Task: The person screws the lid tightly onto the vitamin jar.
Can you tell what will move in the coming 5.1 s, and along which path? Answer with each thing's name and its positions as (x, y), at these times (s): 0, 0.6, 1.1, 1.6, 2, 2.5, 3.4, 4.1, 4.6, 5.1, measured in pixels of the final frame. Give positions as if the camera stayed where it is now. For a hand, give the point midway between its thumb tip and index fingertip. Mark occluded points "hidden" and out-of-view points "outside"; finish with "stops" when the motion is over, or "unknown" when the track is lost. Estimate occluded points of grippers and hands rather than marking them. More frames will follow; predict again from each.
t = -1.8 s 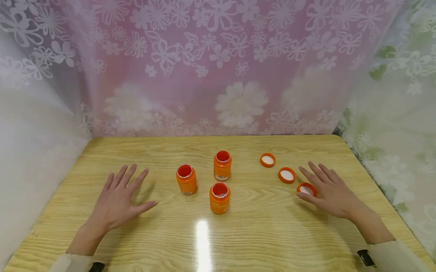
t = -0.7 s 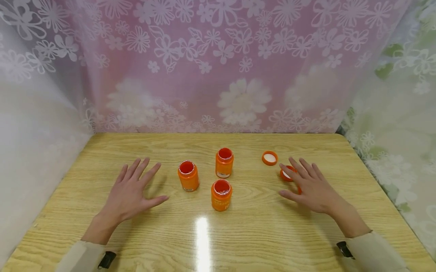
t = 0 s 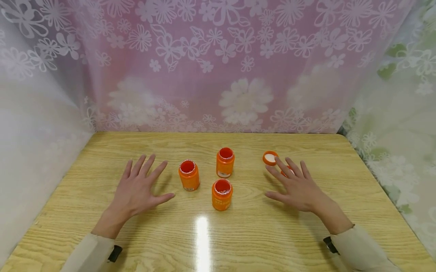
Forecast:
left hand: (175, 178) (180, 174) (187, 173) (192, 171) (194, 168) (197, 169) (199, 171) stops
right hand: (271, 179) (261, 178) unknown

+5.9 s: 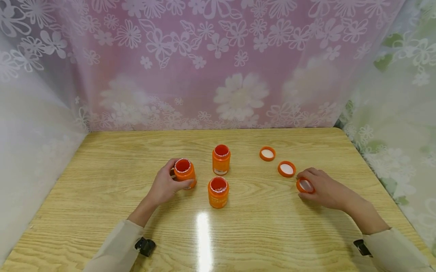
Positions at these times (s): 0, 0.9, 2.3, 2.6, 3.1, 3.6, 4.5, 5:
orange jar lid: (305, 185) (305, 186) (240, 150) (219, 147) (194, 146) (183, 154) (181, 163) (181, 165)
right hand: (302, 187) (302, 187) (239, 154) (218, 150) (195, 151) (189, 155) (189, 165) (187, 169)

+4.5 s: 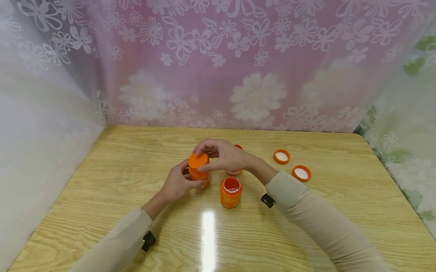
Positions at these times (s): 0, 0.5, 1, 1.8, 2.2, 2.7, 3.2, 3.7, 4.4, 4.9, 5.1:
right hand: (204, 163) (202, 167) (202, 168) (196, 170) stops

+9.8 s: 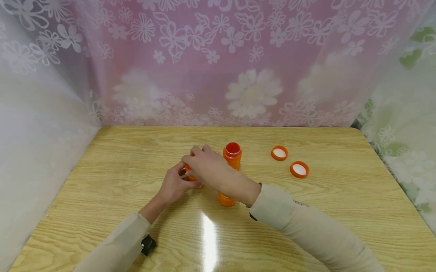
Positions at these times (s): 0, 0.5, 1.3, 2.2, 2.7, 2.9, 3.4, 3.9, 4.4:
orange jar lid: (188, 168) (187, 167) (195, 163) stops
left hand: (205, 171) (204, 173) (206, 169) (192, 177) (220, 192) (226, 193) (233, 188) (237, 185) (239, 190)
right hand: (191, 169) (191, 168) (208, 152) (311, 166) (307, 167) (303, 168) (298, 168) stops

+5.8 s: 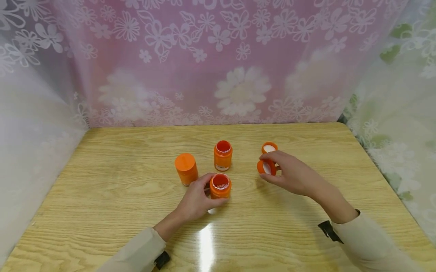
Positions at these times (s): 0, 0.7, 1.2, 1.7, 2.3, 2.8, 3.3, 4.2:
orange jar lid: (266, 168) (234, 168) (224, 170) (221, 170) (221, 176) (221, 179) stops
right hand: (265, 170) (232, 168) (223, 171) (224, 172) (228, 184) (228, 187) (227, 188) (220, 187)

